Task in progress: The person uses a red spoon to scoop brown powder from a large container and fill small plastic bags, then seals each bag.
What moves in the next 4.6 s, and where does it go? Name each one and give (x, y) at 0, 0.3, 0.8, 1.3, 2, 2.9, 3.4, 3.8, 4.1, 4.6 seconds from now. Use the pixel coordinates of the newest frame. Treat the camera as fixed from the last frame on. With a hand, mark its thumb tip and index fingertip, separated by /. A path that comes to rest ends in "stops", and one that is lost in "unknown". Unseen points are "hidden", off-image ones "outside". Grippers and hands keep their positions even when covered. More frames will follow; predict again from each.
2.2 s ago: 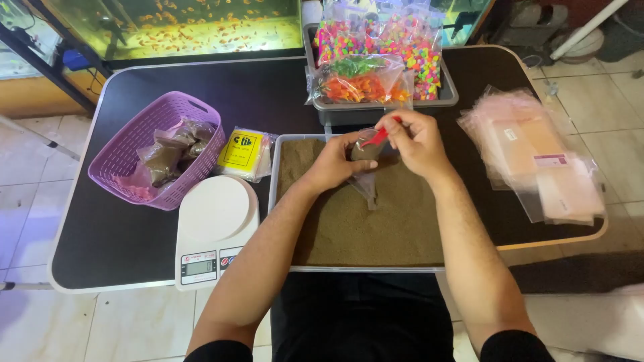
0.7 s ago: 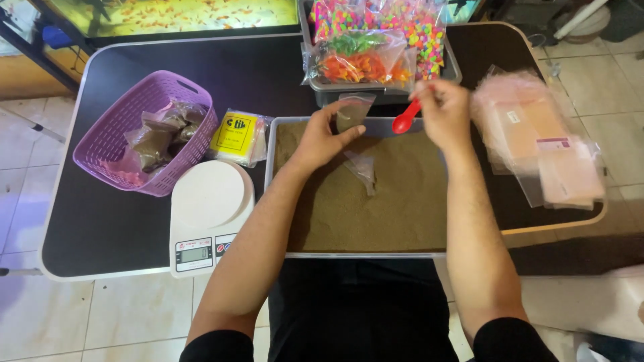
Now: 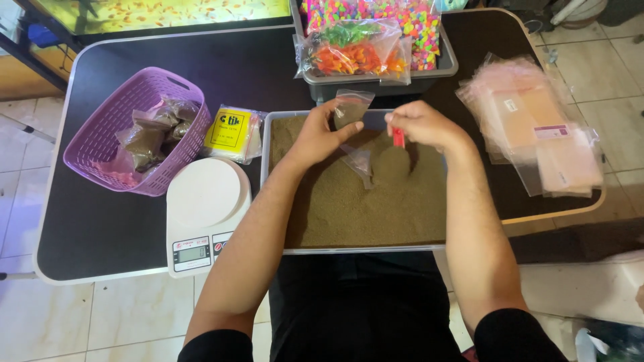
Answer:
red plastic spoon: (399, 139) (405, 117) (411, 100) (401, 98) (387, 103) (383, 109) (373, 112) (375, 107) (395, 90) (406, 102)
small clear zip bag of brown powder: (349, 111) (355, 117) (357, 125) (363, 132) (364, 132) (360, 128) (359, 128) (357, 126) (353, 119) (348, 110)
left hand: (366, 124)/(364, 103) (377, 131)/(370, 112) (380, 134)/(364, 122) (385, 137)/(376, 113) (388, 143)/(374, 117) (386, 140)/(374, 116) (385, 136)/(371, 117) (386, 135)/(371, 117) (383, 129)/(366, 113) (368, 121)/(360, 104)
right hand: (389, 118)/(386, 132) (406, 80)/(399, 98) (430, 62)/(415, 79) (426, 62)/(409, 79) (412, 67)/(393, 84) (396, 86)/(385, 99) (385, 91)/(374, 104) (395, 84)/(380, 96) (432, 65)/(409, 77) (420, 71)/(409, 82)

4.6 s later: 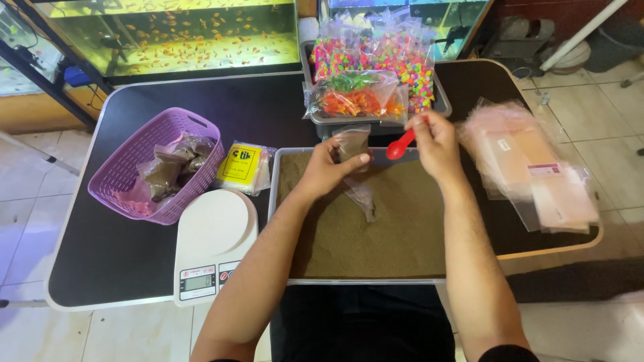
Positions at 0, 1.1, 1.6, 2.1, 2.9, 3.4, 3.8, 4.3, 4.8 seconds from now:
red plastic spoon: (404, 141) (401, 149) (399, 138) (386, 142) (402, 132) (389, 171) stops
small clear zip bag of brown powder: (351, 147) (348, 152) (363, 165) (365, 167) (359, 154) (349, 139) (363, 153) stops
left hand: (369, 157)/(362, 142) (373, 157)/(357, 152) (384, 175)/(374, 162) (386, 178)/(374, 164) (383, 164)/(367, 139) (365, 147)/(351, 120) (369, 149)/(364, 123) (356, 133)/(361, 131) (366, 142)/(361, 133)
right hand: (416, 114)/(407, 123) (415, 120)/(405, 130) (422, 108)/(410, 119) (405, 114)/(392, 126) (429, 107)/(415, 116) (389, 157)/(387, 149) (377, 135)/(379, 134) stops

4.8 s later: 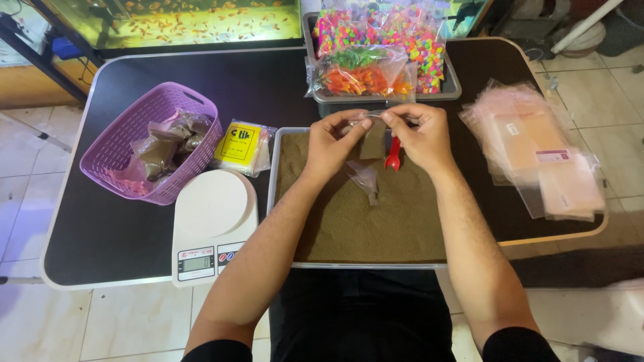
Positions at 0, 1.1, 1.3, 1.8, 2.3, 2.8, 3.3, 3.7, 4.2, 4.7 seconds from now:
small clear zip bag of brown powder: (371, 136) (373, 146) (379, 145) (388, 136) (373, 131) (286, 106) (211, 206) (201, 213) stops
left hand: (372, 122)/(367, 113) (374, 134)/(372, 132) (372, 133)/(373, 131) (369, 133)/(368, 130) (387, 144)/(379, 124) (292, 103)/(276, 87) (219, 199)/(206, 187) (209, 182)/(200, 170) (353, 215)/(355, 212) (341, 212)/(343, 211)
right hand: (385, 113)/(384, 112) (382, 132)/(380, 130) (387, 130)/(386, 129) (402, 121)/(401, 119) (393, 113)/(394, 112) (383, 123)/(377, 126) (383, 122)/(375, 130) (383, 123)/(376, 134) (381, 130)/(376, 138) (382, 131)/(377, 139)

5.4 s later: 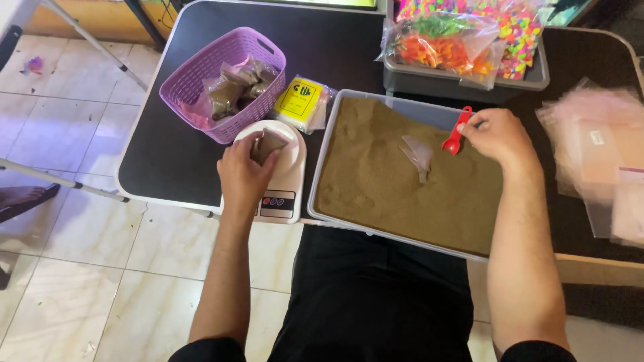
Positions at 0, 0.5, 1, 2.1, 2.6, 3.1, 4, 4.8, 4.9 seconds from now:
red plastic spoon: (458, 131) (456, 132) (459, 137) (458, 131) (462, 132) (461, 135) (450, 119) (425, 118) (410, 122)
small clear zip bag of brown powder: (268, 146) (234, 73) (228, 92) (239, 102) stops
small clear zip bag: hidden hidden hidden (424, 151) (438, 144) (434, 123) (418, 106) (410, 96) (412, 95)
left hand: (278, 153)/(261, 136) (242, 84)/(227, 63) (247, 102)/(229, 72) (426, 145)/(430, 129) (433, 137)/(453, 108) (432, 112)/(425, 100) (409, 78)/(416, 82) (400, 75)/(398, 86) (403, 74)/(406, 88)
right hand: (461, 128)/(464, 133) (462, 133)/(463, 130) (457, 137)/(462, 141) (455, 136)/(456, 136) (456, 134)/(455, 131) (452, 134)/(450, 132) (456, 114)/(445, 113) (427, 115)/(421, 112) (415, 121)/(406, 118)

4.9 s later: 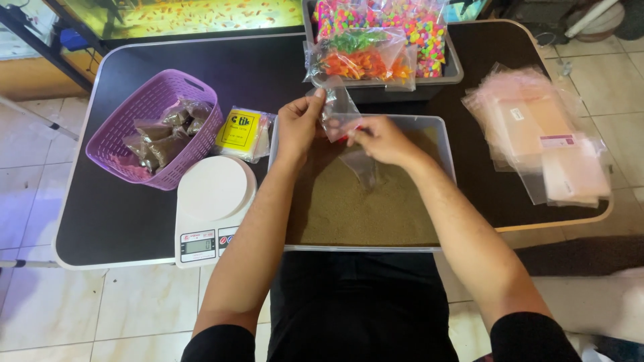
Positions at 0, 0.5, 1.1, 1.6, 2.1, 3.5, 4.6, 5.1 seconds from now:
red plastic spoon: (344, 134) (348, 159) (347, 148) (343, 152) (368, 140) (399, 107) (388, 112) (383, 110)
small clear zip bag: (338, 110) (335, 113) (326, 111) (325, 108) (335, 117) (349, 120) (366, 145) (365, 136)
left hand: (324, 92)/(330, 103) (334, 98)/(329, 97) (317, 91)/(325, 91) (322, 91)/(323, 94) (342, 105)/(340, 107) (347, 115)/(348, 123) (366, 133)/(371, 134) (367, 122)/(377, 118)
right hand: (349, 132)/(340, 131) (343, 151)/(337, 157) (349, 137)/(339, 138) (343, 143)/(336, 148) (369, 115)/(365, 120) (415, 84)/(406, 88) (400, 90)/(391, 94) (388, 97)/(382, 98)

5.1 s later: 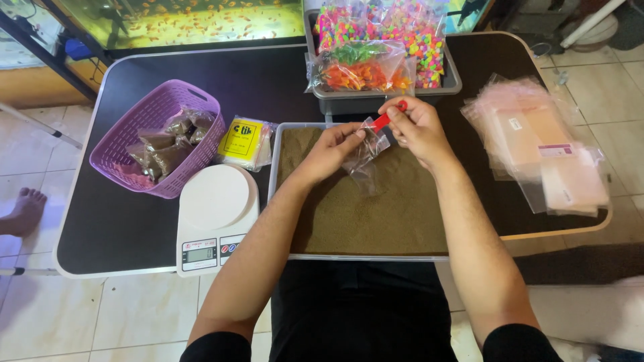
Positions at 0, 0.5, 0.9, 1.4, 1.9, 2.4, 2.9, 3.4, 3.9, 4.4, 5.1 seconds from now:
red plastic spoon: (383, 120) (382, 119) (397, 132) (392, 156) (403, 124) (395, 123) (393, 119) (389, 119) (387, 121) (397, 131) (398, 145)
small clear zip bag: (366, 146) (367, 132) (348, 122) (350, 131) (363, 147) (369, 152) (373, 153) (371, 148) (370, 145) (359, 136) (349, 136)
left hand: (368, 132)/(378, 128) (363, 125)/(368, 119) (340, 115)/(349, 117) (349, 123)/(348, 124) (367, 143)/(367, 146) (373, 148)/(373, 149) (380, 139)/(381, 145) (364, 129)/(375, 134) (383, 150)/(382, 124) (358, 127)/(358, 125) (352, 125)/(351, 127)
right hand: (388, 107)/(383, 108) (393, 106)/(386, 109) (401, 111)/(394, 117) (385, 138)/(383, 149) (416, 97)/(406, 105) (410, 97)/(399, 104) (407, 95)/(396, 103) (400, 98)/(390, 106) (411, 94)/(397, 104) (401, 116)/(396, 118) (394, 130)/(393, 138)

